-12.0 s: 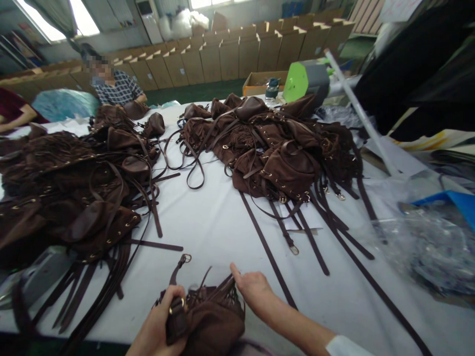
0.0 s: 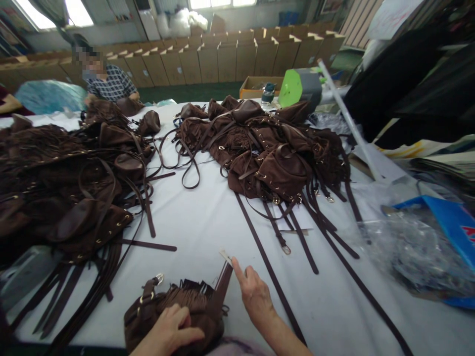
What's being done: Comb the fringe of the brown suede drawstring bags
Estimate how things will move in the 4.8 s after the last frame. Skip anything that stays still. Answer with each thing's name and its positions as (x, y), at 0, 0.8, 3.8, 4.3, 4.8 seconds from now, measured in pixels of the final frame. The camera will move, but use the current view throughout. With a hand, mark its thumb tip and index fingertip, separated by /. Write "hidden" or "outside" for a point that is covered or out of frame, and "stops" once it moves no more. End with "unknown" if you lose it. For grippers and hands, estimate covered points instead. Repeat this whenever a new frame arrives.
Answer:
brown suede fringed drawstring bag: (177, 316) hidden hidden hidden (177, 337)
small pale comb: (227, 258) (239, 252) (213, 289) (207, 277) (181, 321)
right hand: (253, 282)/(234, 260) (250, 271)/(243, 263) (245, 299)/(229, 283) (229, 285)/(218, 278) (206, 316)/(196, 318)

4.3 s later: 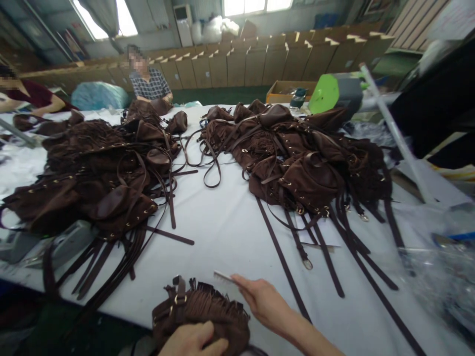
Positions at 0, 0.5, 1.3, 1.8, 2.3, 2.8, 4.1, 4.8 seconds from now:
brown suede fringed drawstring bag: hidden (191, 329) (197, 325) (190, 328) (197, 324) (194, 322) stops
small pale comb: (225, 277) (198, 315) (234, 274) (203, 295) (265, 266) (210, 303) (298, 263) (206, 264)
right hand: (247, 289)/(236, 280) (222, 316)/(211, 315) (243, 285)/(235, 278) (225, 299)/(218, 301) (266, 274)/(262, 274) (231, 305)/(222, 307) (303, 273)/(297, 268) (205, 287)/(202, 276)

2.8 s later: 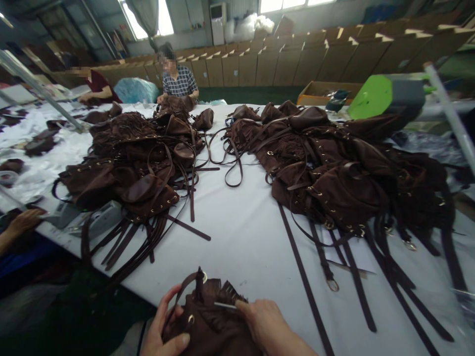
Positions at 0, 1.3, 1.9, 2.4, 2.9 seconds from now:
brown suede fringed drawstring bag: (214, 322) (212, 320) (212, 319) (222, 306) (193, 303)
small pale comb: (227, 306) (326, 284) (227, 266) (235, 290) (224, 295)
left hand: (187, 330)/(178, 286) (181, 326)/(179, 303) (185, 282)/(187, 297) (213, 282)/(218, 274) (195, 278)/(195, 247)
right hand: (249, 313)/(239, 313) (332, 297)/(324, 290) (226, 288)/(222, 277) (228, 304)/(226, 287) (227, 314)/(221, 311)

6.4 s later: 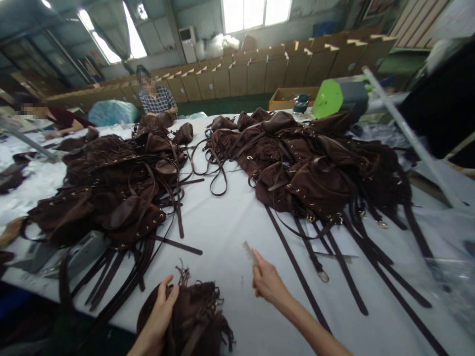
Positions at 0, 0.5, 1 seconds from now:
brown suede fringed drawstring bag: (189, 320) (186, 315) (200, 305)
small pale comb: (251, 255) (237, 248) (224, 240)
left hand: (177, 280)/(174, 275) (180, 289)/(177, 272) (188, 297)/(190, 279)
right hand: (256, 264)/(251, 245) (221, 309)/(210, 279) (235, 260)/(224, 240)

